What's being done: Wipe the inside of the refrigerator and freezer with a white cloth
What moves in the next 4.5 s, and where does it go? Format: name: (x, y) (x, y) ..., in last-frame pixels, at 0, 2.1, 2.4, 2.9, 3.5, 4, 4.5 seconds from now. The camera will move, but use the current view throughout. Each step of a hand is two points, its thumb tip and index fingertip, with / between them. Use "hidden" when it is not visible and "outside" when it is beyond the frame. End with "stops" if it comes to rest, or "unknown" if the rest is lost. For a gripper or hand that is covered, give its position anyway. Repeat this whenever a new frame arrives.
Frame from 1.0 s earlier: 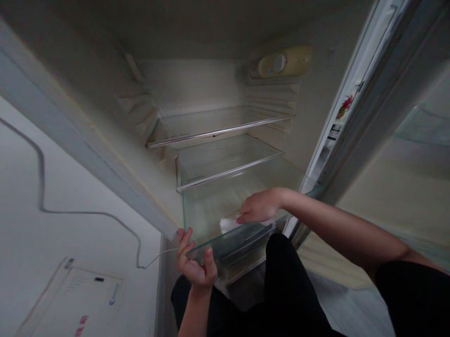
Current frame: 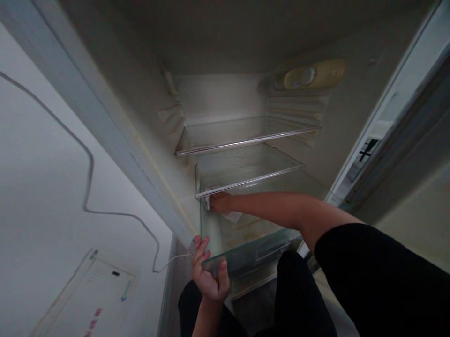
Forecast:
white cloth: hidden (294, 226) (217, 243) (214, 212) (207, 241) (285, 213) (304, 215)
clear plastic fridge drawer: (253, 215) (251, 213) (254, 214) (254, 217) (257, 207) (261, 211) (257, 198)
left hand: (221, 260)/(211, 254) (223, 259)/(211, 254) (222, 259)/(211, 253) (220, 260)/(211, 253) (225, 255)/(206, 249) (224, 256)/(205, 257) (252, 245)/(250, 231)

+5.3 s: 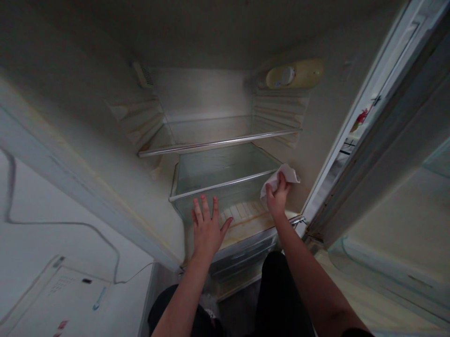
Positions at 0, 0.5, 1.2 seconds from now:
white cloth: (280, 179) (187, 204) (284, 179)
left hand: (230, 219)/(217, 200) (178, 237)/(170, 227) (176, 238)/(173, 224)
right hand: (269, 186)/(277, 176) (187, 220)/(184, 215) (272, 185)/(273, 190)

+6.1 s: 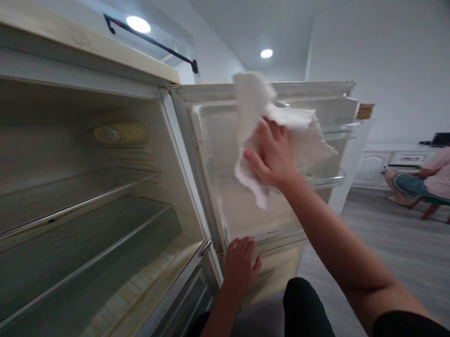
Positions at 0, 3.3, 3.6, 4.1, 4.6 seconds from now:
white cloth: hidden (232, 148) (228, 163) (249, 163) (227, 172)

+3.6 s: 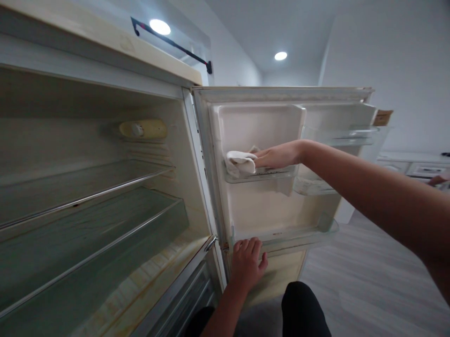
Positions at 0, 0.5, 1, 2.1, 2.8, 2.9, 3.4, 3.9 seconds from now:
white cloth: (242, 162) (262, 164) (240, 171) (274, 197) (251, 193) (234, 206) (283, 206) (309, 244)
left hand: (263, 253)/(262, 246) (263, 254)/(262, 245) (263, 254)/(261, 246) (263, 252)/(261, 248) (262, 255)/(262, 252) (259, 256)/(260, 258) (263, 254)/(261, 248) (292, 286)/(282, 245)
right hand: (248, 170)/(241, 174) (270, 162)/(276, 170) (236, 211)/(217, 190) (290, 182)/(260, 169) (255, 160)/(230, 162) (239, 162)/(218, 164) (298, 171)/(291, 158) (323, 241)/(303, 237)

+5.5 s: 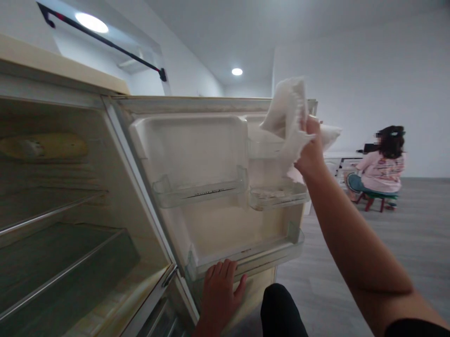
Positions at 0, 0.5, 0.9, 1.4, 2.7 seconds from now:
white cloth: (294, 122) (257, 152) (283, 167) (296, 166) (299, 107)
left hand: (240, 274)/(237, 268) (238, 278)/(237, 273) (234, 279)/(234, 273) (235, 281)/(234, 277) (236, 276)/(235, 270)
right hand: (286, 118)/(273, 138) (251, 123)/(258, 142) (259, 143)/(274, 157) (285, 136)/(298, 142) (282, 142)/(263, 143)

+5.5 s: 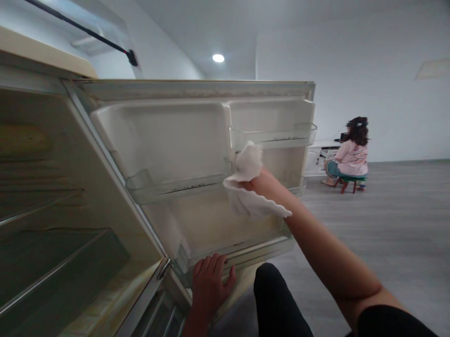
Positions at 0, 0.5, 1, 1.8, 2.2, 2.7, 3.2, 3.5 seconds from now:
white cloth: (250, 180) (258, 181) (264, 182) (258, 181) (258, 204) (254, 195) (274, 190) (267, 180)

